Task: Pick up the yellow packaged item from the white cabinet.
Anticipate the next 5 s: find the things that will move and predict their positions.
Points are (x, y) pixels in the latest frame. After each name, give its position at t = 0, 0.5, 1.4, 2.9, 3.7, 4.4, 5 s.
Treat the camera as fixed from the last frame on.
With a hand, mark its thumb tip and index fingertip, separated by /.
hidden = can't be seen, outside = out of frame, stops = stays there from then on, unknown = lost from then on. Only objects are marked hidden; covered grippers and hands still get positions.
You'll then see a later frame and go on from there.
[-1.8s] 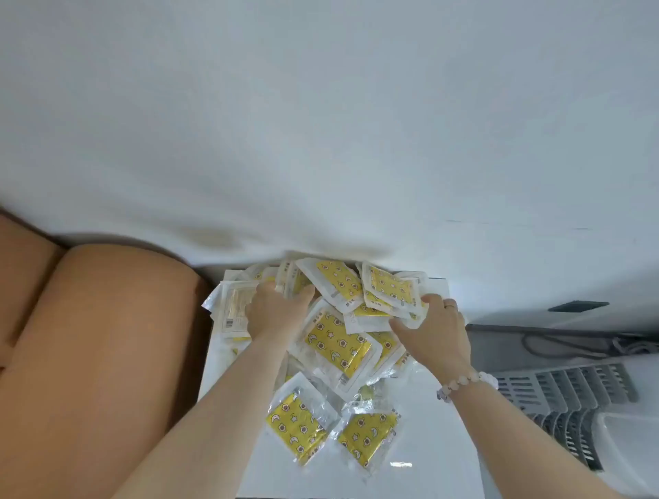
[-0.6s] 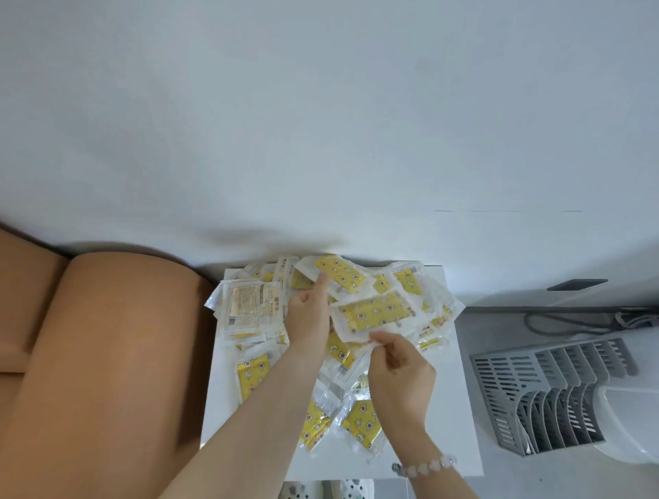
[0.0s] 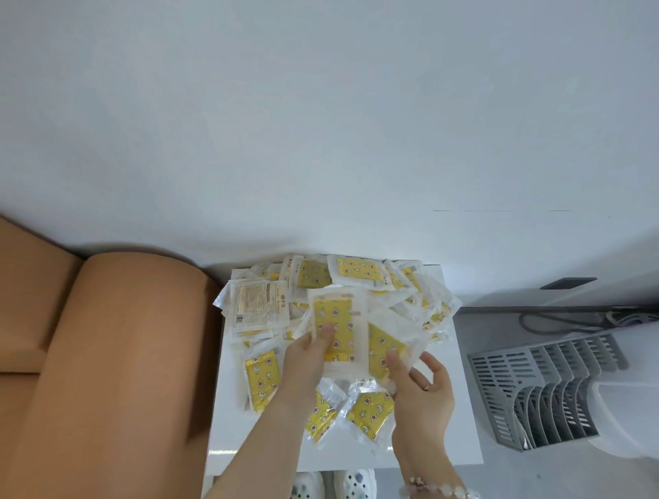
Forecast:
bunch of yellow packets: (385, 350) (357, 329) (452, 388) (451, 380) (75, 413) hidden hidden
bunch of yellow packets: (359, 271) (359, 271) (375, 271) (414, 272) hidden hidden hidden
left hand: (334, 323)/(340, 329) (355, 317)/(349, 311) (387, 285)/(373, 269) (407, 267)/(384, 251) outside unknown
right hand: (385, 352)/(410, 350) (392, 352)/(372, 352) (436, 363)/(425, 371) (436, 353)/(425, 358) outside/(44, 405) unknown

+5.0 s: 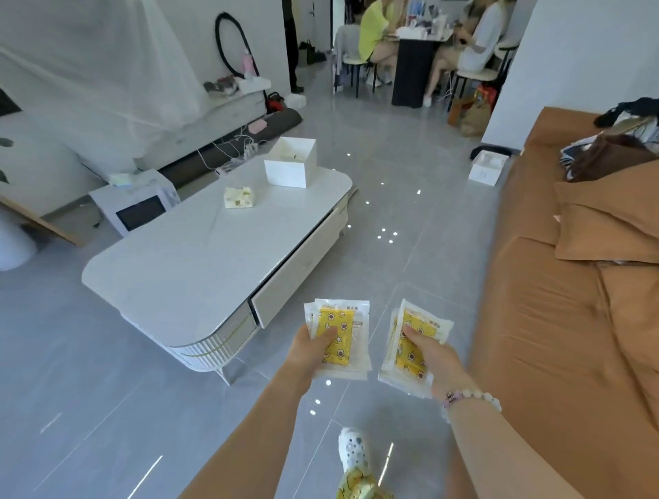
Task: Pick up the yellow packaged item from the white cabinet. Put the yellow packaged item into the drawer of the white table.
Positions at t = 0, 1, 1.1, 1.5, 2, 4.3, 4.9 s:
bunch of yellow packets: (415, 348) (306, 205) (304, 209) (278, 244) (273, 249) stops
bunch of yellow packets: (338, 335) (256, 225) (253, 230) (253, 260) (254, 262) hidden hidden
white table drawer: (302, 263) (302, 263) (302, 263) (302, 263) (302, 263) hidden (328, 278)
left hand: (335, 327)/(337, 325) (252, 222)/(251, 225) (250, 228)/(249, 231) (250, 257)/(249, 261) (250, 258)/(249, 263) unknown
right hand: (399, 326)/(403, 334) (295, 199)/(296, 199) (294, 203)/(294, 202) (272, 238)/(272, 237) (298, 223)/(302, 229) unknown

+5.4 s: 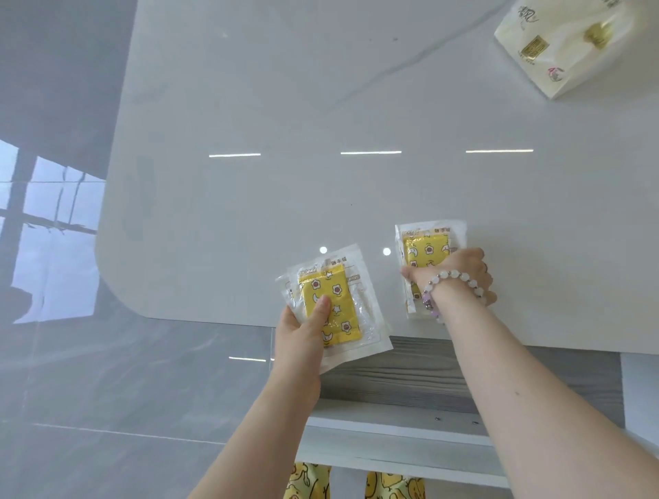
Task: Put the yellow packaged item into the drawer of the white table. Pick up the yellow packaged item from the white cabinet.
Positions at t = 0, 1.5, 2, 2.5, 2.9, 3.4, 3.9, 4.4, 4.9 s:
bunch of yellow packets: (429, 264) hidden hidden (366, 346) (366, 346) hidden hidden hidden hidden
bunch of yellow packets: (332, 307) hidden hidden (329, 343) (329, 343) hidden hidden hidden hidden

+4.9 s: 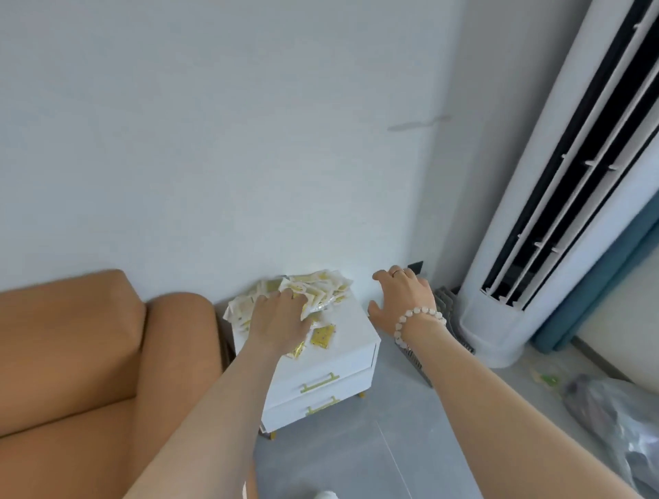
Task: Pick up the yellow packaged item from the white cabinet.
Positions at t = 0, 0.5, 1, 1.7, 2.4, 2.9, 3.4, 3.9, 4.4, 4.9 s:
bunch of yellow packets: hidden (294, 297) (294, 297) (288, 290) (327, 267) (333, 295) (321, 296) (319, 284) (276, 241) (98, 330)
bunch of yellow packets: hidden hidden hidden hidden (304, 293) (301, 295) (287, 305) (282, 296) (225, 256) (5, 395)
left hand: (310, 310)/(305, 295) (289, 278)/(284, 271) (288, 292)/(267, 291) (292, 312)/(264, 308) (301, 287)/(276, 286) (311, 301)/(278, 290) (294, 314)/(269, 298) (293, 298)/(284, 293) (237, 260)/(230, 255) (39, 384)/(14, 382)
right hand: (370, 295)/(374, 273) (343, 266)/(347, 255) (309, 285)/(315, 280) (284, 293)/(293, 289) (324, 267)/(329, 270) (330, 295)/(333, 295) (317, 297)/(322, 299) (315, 285)/(319, 289) (270, 239)/(280, 245) (70, 336)/(96, 342)

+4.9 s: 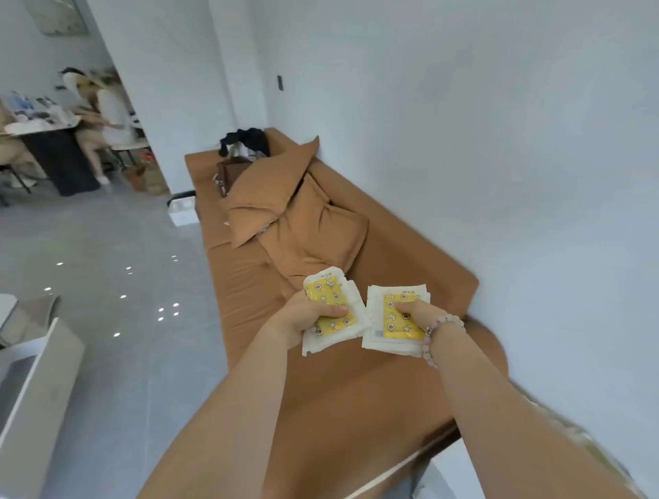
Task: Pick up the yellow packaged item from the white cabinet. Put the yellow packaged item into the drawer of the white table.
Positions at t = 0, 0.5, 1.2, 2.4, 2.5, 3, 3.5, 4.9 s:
bunch of yellow packets: (398, 318) (165, 344) (9, 364) outside outside (10, 390) (22, 423) outside
bunch of yellow packets: (333, 308) (27, 372) outside outside outside outside outside outside
left hand: (347, 316)/(346, 302) (49, 364)/(51, 355) outside outside outside outside outside outside
right hand: (388, 304)/(394, 320) (133, 337)/(157, 349) outside outside outside outside outside/(5, 424) outside

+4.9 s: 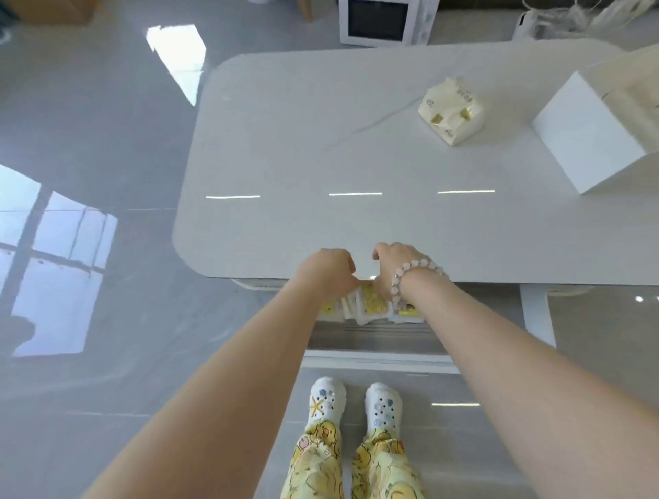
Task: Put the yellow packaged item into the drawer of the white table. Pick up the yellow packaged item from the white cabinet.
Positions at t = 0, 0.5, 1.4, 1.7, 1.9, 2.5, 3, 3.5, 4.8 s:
left hand: (357, 276)/(350, 264) (201, 336)/(191, 315) outside outside unknown
right hand: (388, 277)/(379, 260) (245, 296)/(239, 310) outside outside unknown

